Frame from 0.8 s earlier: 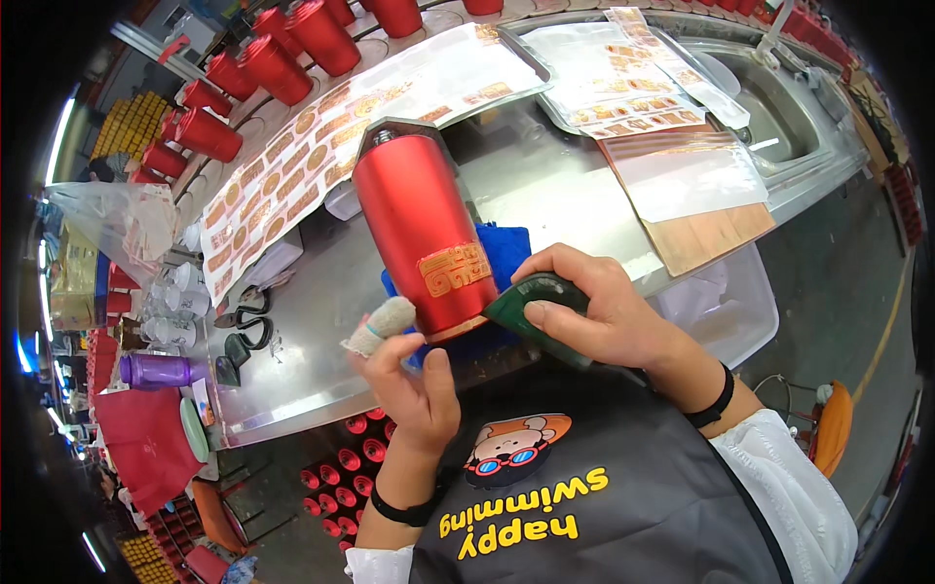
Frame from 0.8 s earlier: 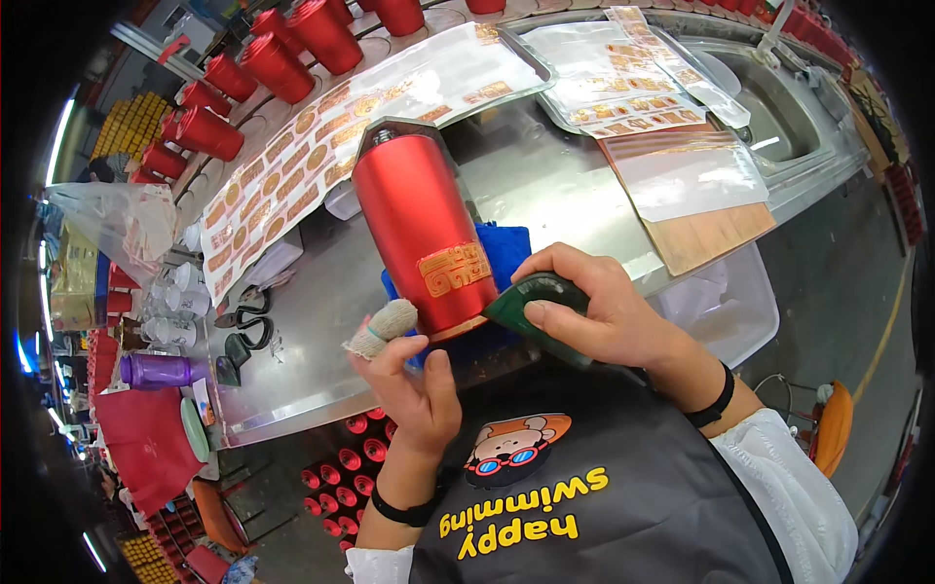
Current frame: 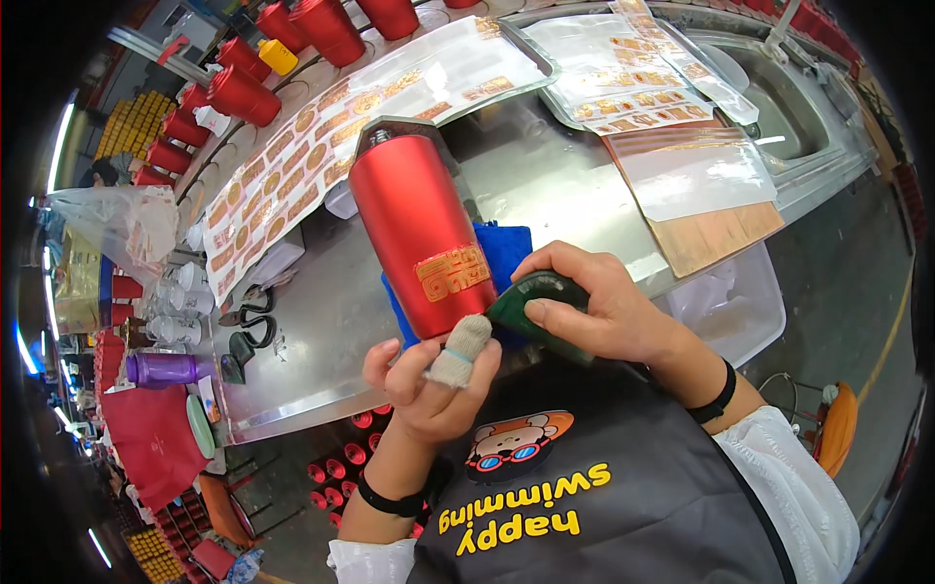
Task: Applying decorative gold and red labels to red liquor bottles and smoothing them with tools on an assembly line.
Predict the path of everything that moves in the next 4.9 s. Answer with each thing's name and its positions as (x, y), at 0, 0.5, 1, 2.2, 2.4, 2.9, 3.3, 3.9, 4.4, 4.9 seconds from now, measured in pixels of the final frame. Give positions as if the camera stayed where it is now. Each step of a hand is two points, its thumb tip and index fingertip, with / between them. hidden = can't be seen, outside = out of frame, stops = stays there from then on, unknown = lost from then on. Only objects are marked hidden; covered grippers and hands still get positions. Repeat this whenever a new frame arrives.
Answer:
dark green scraper: (538, 310) (550, 299) (475, 339) (492, 339) (499, 334) (495, 336) (497, 336) (500, 344) (502, 352) (489, 356)
left hand: (474, 360)/(490, 350) (469, 356)/(487, 347) (429, 357)/(409, 327) (466, 326)/(398, 273) (464, 320)/(409, 258) (464, 317)/(403, 262) (469, 319)/(404, 258) (462, 317)/(392, 266) (471, 322)/(404, 262) (457, 321)/(410, 260)
right hand: (535, 313)/(523, 283) (545, 305)/(537, 276) (518, 341)/(491, 341) (532, 343)/(504, 339) stops

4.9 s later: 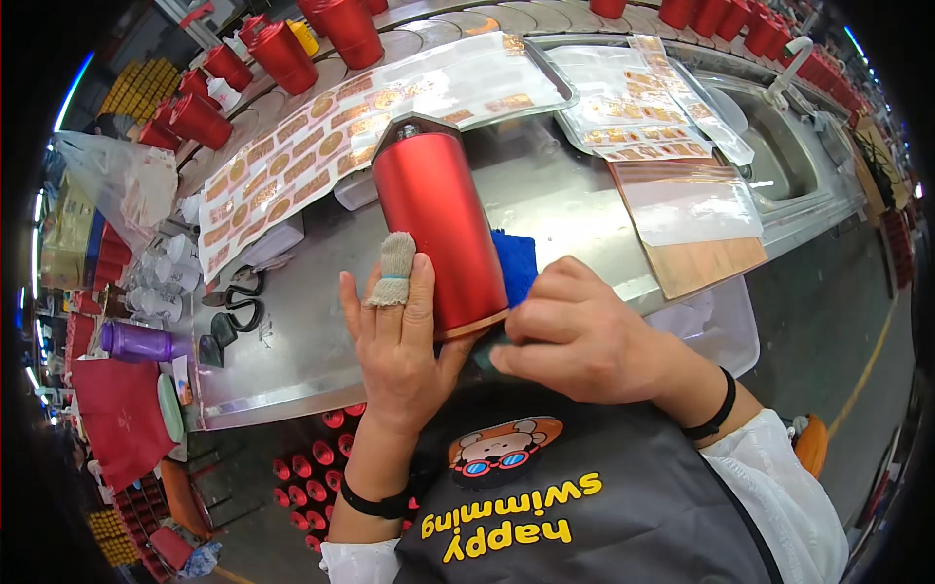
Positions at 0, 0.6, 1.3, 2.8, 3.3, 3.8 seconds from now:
red liquor bottle: (440, 231) (441, 230) (423, 252) (442, 236) (442, 230) (447, 238)
dark green scraper: (495, 355) (542, 336) hidden hidden hidden hidden
gold lettering decal: hidden hidden hidden (540, 114) (444, 225) (444, 233)
left hand: (457, 321)/(424, 253) (468, 319)/(392, 257) (443, 340)/(374, 283) (491, 333)/(400, 255) (412, 241)/(370, 194) (417, 207)/(383, 178)
right hand: (526, 362)/(513, 352) (551, 334)/(543, 317) (716, 123)/(704, 117) (554, 94)/(567, 87) (444, 188)/(452, 172) (455, 208)/(459, 187)

